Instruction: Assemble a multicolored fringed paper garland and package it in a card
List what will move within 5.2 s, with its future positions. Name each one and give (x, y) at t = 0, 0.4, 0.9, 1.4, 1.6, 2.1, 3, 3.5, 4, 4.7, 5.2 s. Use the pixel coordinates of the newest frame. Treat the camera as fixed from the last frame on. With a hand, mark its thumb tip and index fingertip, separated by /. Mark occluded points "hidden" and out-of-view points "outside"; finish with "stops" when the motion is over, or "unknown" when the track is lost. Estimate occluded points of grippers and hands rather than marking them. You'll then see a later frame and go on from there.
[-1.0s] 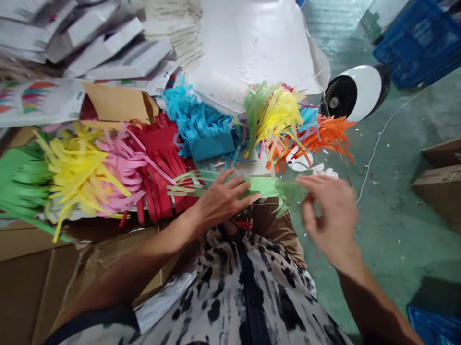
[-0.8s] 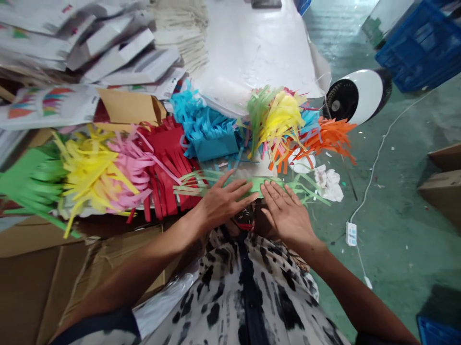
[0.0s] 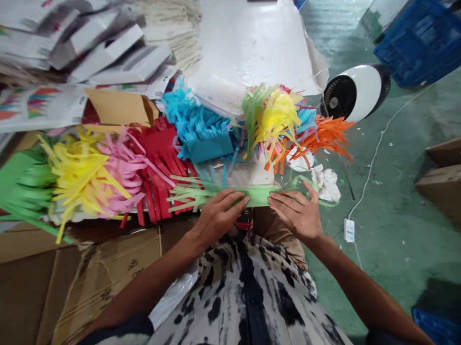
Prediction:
left hand: (243, 207)/(251, 199) (240, 192)/(237, 195) (243, 192)/(245, 185) (245, 207)/(257, 199) (234, 206)/(248, 200) (248, 201)/(252, 199) (239, 195)/(253, 195) (237, 190)/(235, 191) (235, 188)/(231, 189) (228, 197)/(241, 192) (249, 194)/(251, 192)
right hand: (275, 205)/(266, 202) (273, 191)/(273, 192) (268, 193)/(263, 187) (289, 212)/(279, 194) (266, 209)/(257, 196) (267, 202)/(261, 196) (264, 194)/(261, 194) (272, 192)/(272, 192) (272, 189)/(273, 191) (284, 203)/(271, 191) (266, 195)/(263, 190)

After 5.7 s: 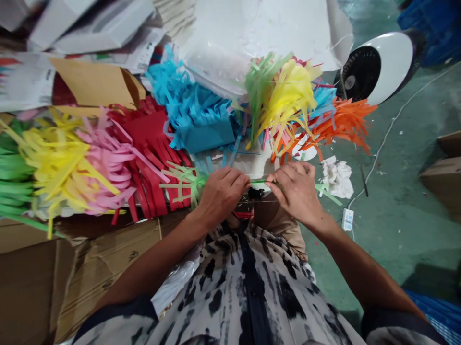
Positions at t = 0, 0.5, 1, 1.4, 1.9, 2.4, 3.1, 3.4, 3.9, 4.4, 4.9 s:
light green fringed paper tassel: (257, 181) (252, 182) (261, 180) (252, 194) (244, 204) (222, 255) (198, 279) (186, 258) (179, 269) (143, 215) (142, 210)
left hand: (249, 183)/(245, 183) (240, 181)/(234, 182) (242, 194)/(253, 185) (242, 208)/(249, 202) (238, 215)/(241, 211) (229, 242)/(238, 239) (190, 260)/(189, 249) (151, 246)/(153, 236) (194, 236)/(194, 233) (140, 186)/(141, 185) (132, 178)/(139, 176)
right hand: (267, 182)/(269, 181) (266, 176)/(274, 178) (275, 176)/(275, 173) (256, 202)/(253, 195) (254, 209)/(249, 204) (241, 223)/(248, 227) (187, 242)/(181, 239) (191, 234)/(185, 229) (185, 232)/(187, 232) (205, 70)/(207, 68) (219, 74)/(223, 69)

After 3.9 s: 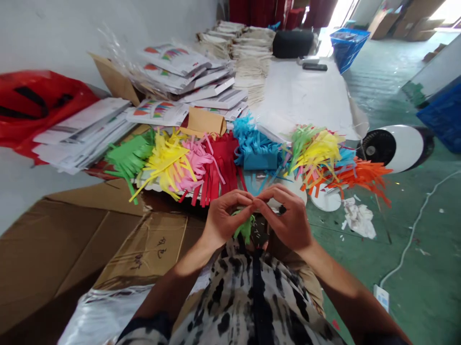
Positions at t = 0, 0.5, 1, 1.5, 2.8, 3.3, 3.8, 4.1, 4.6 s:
light green fringed paper tassel: (245, 225) (226, 193) (222, 192) (230, 210) (233, 226) (241, 226) (282, 121) (300, 132) (300, 130)
left hand: (259, 207)/(255, 208) (231, 174)/(226, 174) (224, 170)/(222, 171) (240, 194)/(237, 195) (244, 216)/(239, 207) (254, 221)/(255, 224) (284, 124)/(291, 118) (295, 133)/(297, 134) (305, 122)/(306, 127)
right hand: (257, 201)/(255, 204) (270, 125)/(270, 124) (275, 128)/(278, 126) (244, 184)/(245, 189) (245, 207)/(246, 207) (272, 198)/(272, 206) (291, 188)/(283, 184) (288, 194)/(283, 193) (297, 211)/(292, 210)

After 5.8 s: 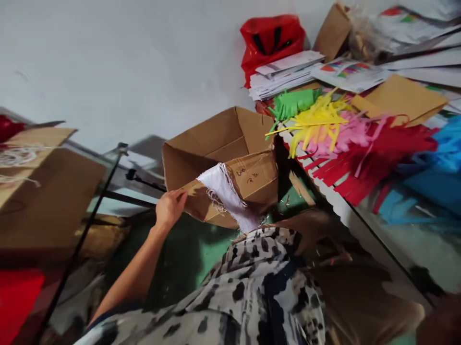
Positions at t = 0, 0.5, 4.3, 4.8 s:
white string: hidden (215, 197) hidden (393, 337)
left hand: (187, 192)/(187, 193) (227, 202)/(228, 205) unknown

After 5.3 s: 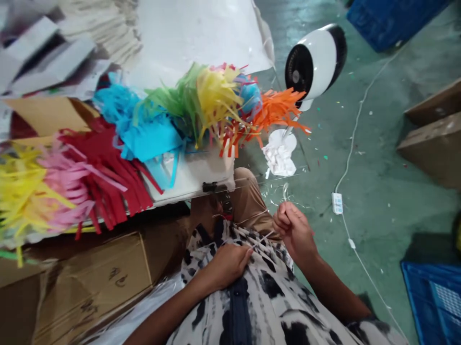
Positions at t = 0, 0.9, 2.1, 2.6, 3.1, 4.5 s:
white string: (265, 240) (269, 200) (251, 183) (236, 181) (218, 178) (214, 183)
orange paper tassel: (279, 107) (279, 107) (282, 108) (253, 148) (218, 197) (189, 199)
left hand: (252, 251)/(246, 266) (273, 195)/(272, 198) (259, 129)/(256, 130) (247, 132)/(252, 133) (211, 169)/(223, 174) (182, 170)/(183, 174)
right hand: (282, 204)/(282, 216) (271, 212)/(259, 205) (266, 131)/(260, 130) unknown

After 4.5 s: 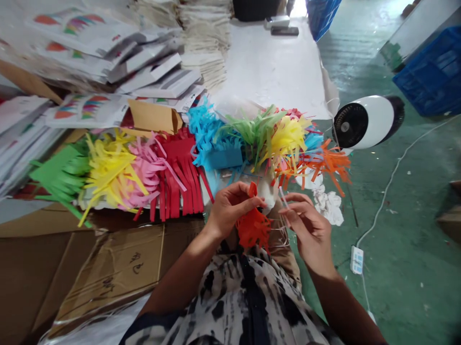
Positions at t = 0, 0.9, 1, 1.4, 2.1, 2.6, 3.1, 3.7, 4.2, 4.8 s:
white string: (284, 218) (275, 226) (275, 226) (274, 226) (290, 221) (292, 222) (288, 218) (290, 218) (291, 225) (287, 232)
orange paper tassel: (253, 222) (245, 217) (245, 218) (245, 218) (263, 214) (260, 192) (259, 185) (261, 186) (262, 188) (255, 192)
yellow paper tassel: (287, 137) (287, 137) (287, 137) (287, 137) (287, 137) (287, 137) (269, 128) stops
light blue paper tassel: (313, 142) (313, 142) (313, 142) (313, 142) (313, 142) (313, 142) (313, 142) (313, 142) (315, 129) (309, 62)
left hand: (263, 199)/(255, 200) (261, 198)/(256, 200) (262, 198)/(256, 200) (262, 199)/(258, 201) (282, 209)/(278, 200) (289, 158)/(303, 150) (264, 125)/(266, 122) (309, 142)/(313, 149) (302, 94)/(297, 97) outside
right hand: (285, 212)/(278, 216) (274, 207)/(269, 211) (273, 207)/(269, 211) (276, 207)/(272, 208) (293, 199)/(289, 205) (299, 190)/(294, 197) (290, 192)/(286, 200) stops

